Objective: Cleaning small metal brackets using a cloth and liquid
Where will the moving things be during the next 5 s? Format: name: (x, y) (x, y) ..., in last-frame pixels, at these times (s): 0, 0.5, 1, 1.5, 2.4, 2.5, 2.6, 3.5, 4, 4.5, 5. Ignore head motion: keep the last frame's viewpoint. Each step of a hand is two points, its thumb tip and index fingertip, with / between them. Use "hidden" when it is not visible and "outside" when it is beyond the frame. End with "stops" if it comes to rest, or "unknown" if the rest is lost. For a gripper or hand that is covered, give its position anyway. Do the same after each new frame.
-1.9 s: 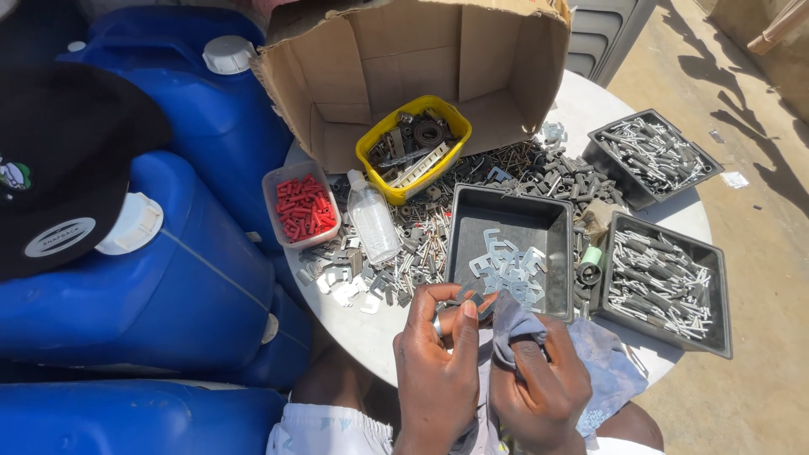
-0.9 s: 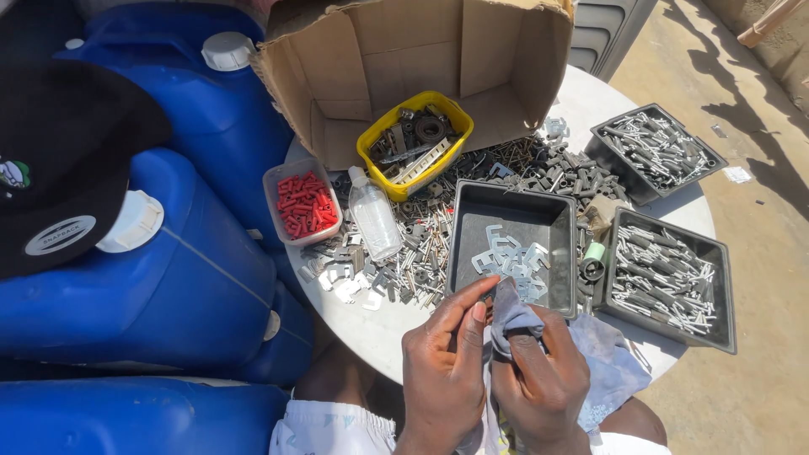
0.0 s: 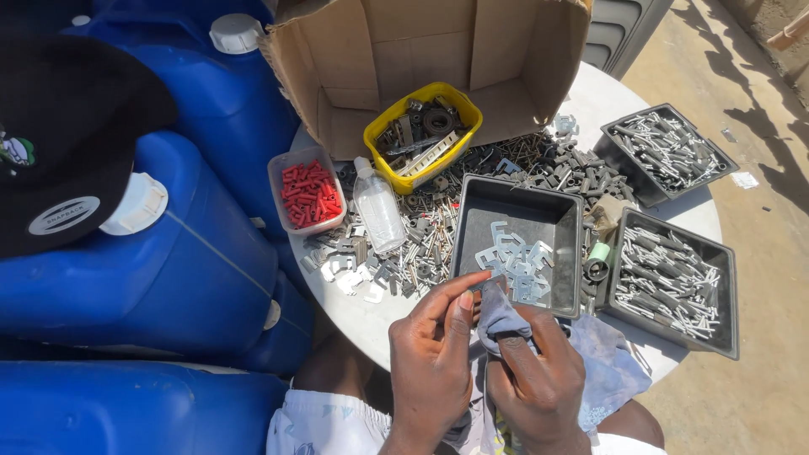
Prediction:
blue-grey cloth: (502, 318) (498, 321) (500, 321) (502, 325) (510, 318) (501, 321) (513, 315) (504, 321) (496, 326) (495, 328) (491, 341)
small notched metal bracket: (493, 283) (495, 287) (488, 285) (482, 287) (490, 293) (493, 290) (489, 293) (479, 296) (476, 296) (471, 298) (466, 294)
left hand: (468, 293)/(491, 276) (466, 295)/(489, 279) (462, 295)/(484, 279) (458, 296)/(482, 281) (467, 305)/(488, 285) (464, 304)/(488, 285) (464, 305)/(485, 284) (473, 303)/(486, 285) (463, 298)/(474, 286) (457, 298)/(468, 286) (450, 294)/(461, 283)
right hand: (521, 349)/(495, 320) (512, 345)/(487, 326) (517, 353)/(489, 317) (516, 362)/(493, 337) (518, 340)/(498, 335) (513, 343)/(491, 328) (517, 336)/(501, 339) (511, 338)/(495, 339) (509, 341)/(482, 329) (514, 354)/(482, 331) (505, 352)/(487, 350)

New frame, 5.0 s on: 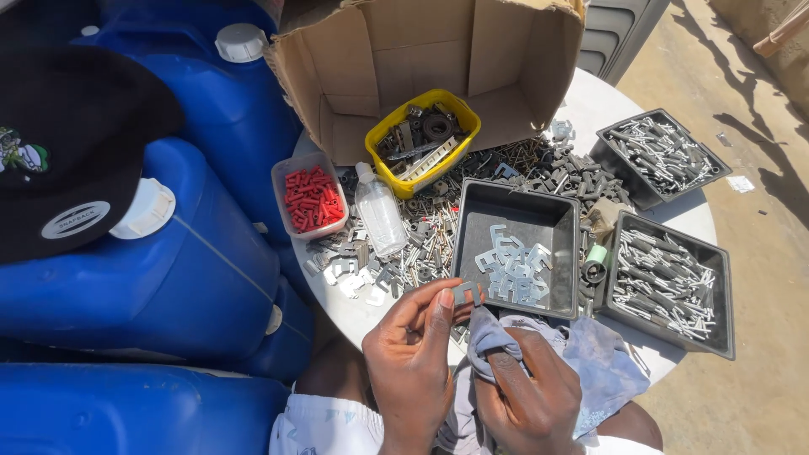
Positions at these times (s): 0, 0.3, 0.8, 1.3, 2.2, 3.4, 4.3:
blue-grey cloth: (492, 339) (500, 340) (493, 340) (548, 324) (483, 337) (481, 344) (480, 330)
small notched metal bracket: (466, 292) (475, 295) (483, 301) (503, 309) (468, 292) (469, 301) (474, 292)
left hand: (451, 292)/(462, 282) (458, 297)/(479, 285) (462, 300)/(492, 288) (482, 303)/(505, 298) (448, 294)/(464, 287) (456, 296)/(465, 298) (452, 296)/(474, 303)
right hand: (505, 349)/(488, 347) (513, 356)/(490, 342) (507, 356)/(483, 336) (521, 326)/(515, 317) (501, 355)/(478, 328) (501, 359)/(476, 341) (502, 353)/(481, 340)

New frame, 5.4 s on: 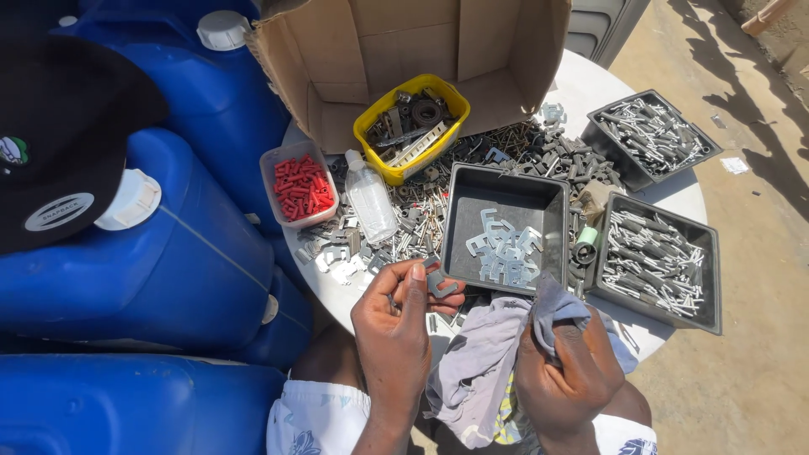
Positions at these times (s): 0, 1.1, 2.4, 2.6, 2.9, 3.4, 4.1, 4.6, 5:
blue-grey cloth: (518, 344) (477, 318) (546, 346) (525, 347) (514, 343) (508, 294) (484, 295) (486, 297) (489, 299)
small notched metal bracket: (439, 279) (466, 278) hidden hidden hidden hidden hidden hidden hidden
small notched metal bracket: hidden hidden hidden (352, 240) (358, 259) (504, 260) (489, 255) stops
left hand: (418, 266)/(433, 269) (452, 280)/(468, 279) (368, 237)/(368, 233) (379, 268)/(367, 253) (375, 257)/(368, 257) (492, 274)/(516, 247) (472, 284)/(494, 243) (472, 278)/(487, 244) (472, 273)/(494, 244)
right hand: (530, 309)/(536, 312) (493, 324)/(472, 320) (584, 311)/(592, 358) (568, 315)/(570, 311) (547, 309)/(551, 336) (517, 317)/(503, 302) (503, 314)/(484, 301) (496, 314)/(475, 300) (493, 306)/(481, 313)

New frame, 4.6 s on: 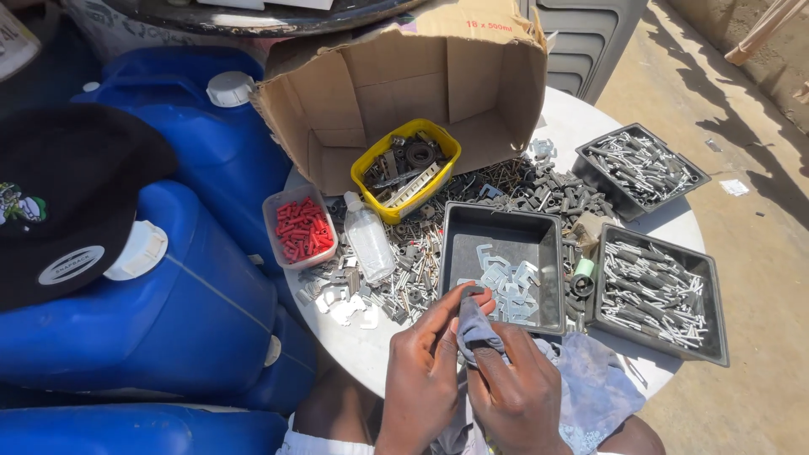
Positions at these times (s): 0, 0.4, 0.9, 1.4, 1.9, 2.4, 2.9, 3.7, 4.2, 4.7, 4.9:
blue-grey cloth: (478, 330) (480, 332) (470, 331) (464, 335) (459, 331) (464, 331) (465, 327) (484, 328) (505, 318) (523, 327) (525, 335)
small notched metal bracket: (471, 293) (474, 289) (467, 285) (462, 293) (443, 292) (433, 293) (453, 293) (473, 299) (471, 303) (477, 309) (483, 316)
left hand: (459, 313)/(473, 278) (457, 310)/(479, 279) (454, 312)/(475, 281) (441, 305)/(469, 284) (432, 298)/(438, 302) (429, 298)/(435, 303) (443, 299)/(461, 300) (467, 318)/(481, 283) (464, 313)/(475, 289) (469, 312)/(485, 300) (478, 313)/(482, 304)
right hand: (489, 347)/(467, 333) (485, 339)/(473, 347) (488, 351)/(472, 347) (480, 353)/(464, 359) (475, 350)/(460, 355) (484, 352)/(463, 351) (484, 350)/(460, 330) (499, 352)/(483, 344) (509, 340)/(489, 335) (511, 324)/(508, 333) (494, 330)/(498, 318)

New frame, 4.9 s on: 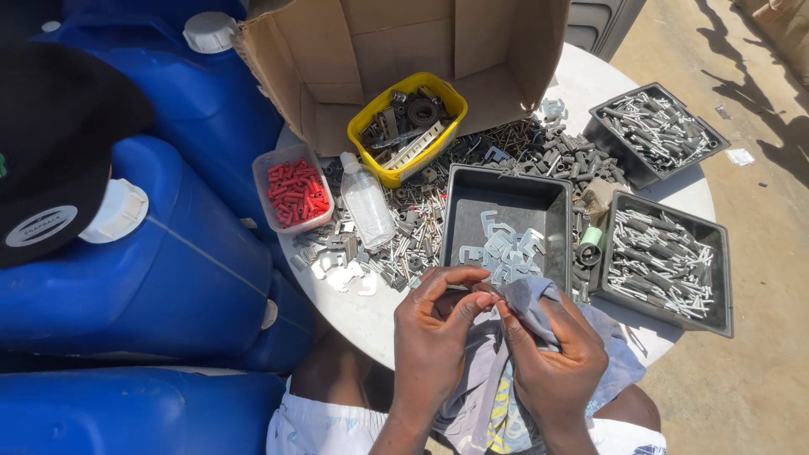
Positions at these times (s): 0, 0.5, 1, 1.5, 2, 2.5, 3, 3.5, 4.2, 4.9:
blue-grey cloth: (533, 312) (516, 316) (483, 309) (495, 302) (476, 313) (486, 306) (491, 309) (479, 306) (471, 311) (466, 313)
small notched metal bracket: (490, 291) (484, 287) (476, 275) (473, 277) (478, 276) (470, 275) (464, 280) (453, 270) (471, 276) (463, 278)
left hand: (486, 288)/(491, 279) (469, 283)/(497, 275) (460, 289)/(489, 266) (463, 291)/(490, 262) (453, 282)/(484, 264) (451, 283)/(478, 266) (447, 284)/(473, 265) (441, 283)/(469, 268) stops
right hand: (501, 305)/(506, 294) (499, 319)/(499, 329) (496, 321)/(486, 327) (496, 323)/(490, 336) (480, 323)/(473, 332) (489, 318)/(475, 318) (493, 317)/(486, 329) (486, 314)/(481, 334) (477, 323)/(468, 333) (474, 329)/(456, 318)

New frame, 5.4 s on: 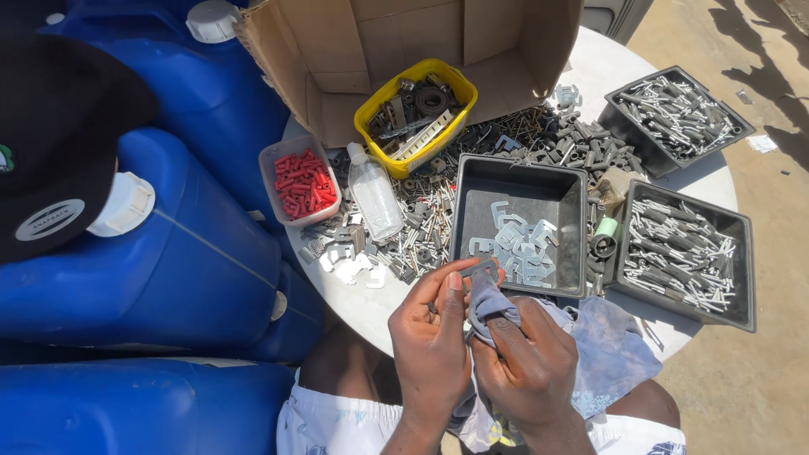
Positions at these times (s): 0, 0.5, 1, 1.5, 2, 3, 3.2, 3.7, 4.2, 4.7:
blue-grey cloth: (490, 307) (498, 305) (496, 314) (552, 352) (561, 349) (528, 343) (512, 339) (513, 309) (523, 297) (526, 283)
small notched metal bracket: hidden hidden hidden hidden hidden (382, 215) (483, 250) (511, 261) (503, 272) (502, 268)
left hand: (454, 276)/(479, 266) (451, 279)/(472, 268) (450, 275)/(472, 266) (475, 244)/(479, 238) (424, 219)/(422, 200) (379, 225)/(389, 215) (470, 258)/(487, 237) (499, 280)/(510, 254) (493, 285)/(509, 260) (493, 293)/(500, 262)
right hand: (500, 324)/(485, 321) (506, 312)/(492, 315) (502, 330)/(489, 327) (607, 328)/(599, 339) (617, 314)/(609, 309) (570, 309)/(567, 325) (537, 316)/(533, 312) (524, 321)/(522, 329) (526, 318)/(514, 318) (528, 308)/(513, 316)

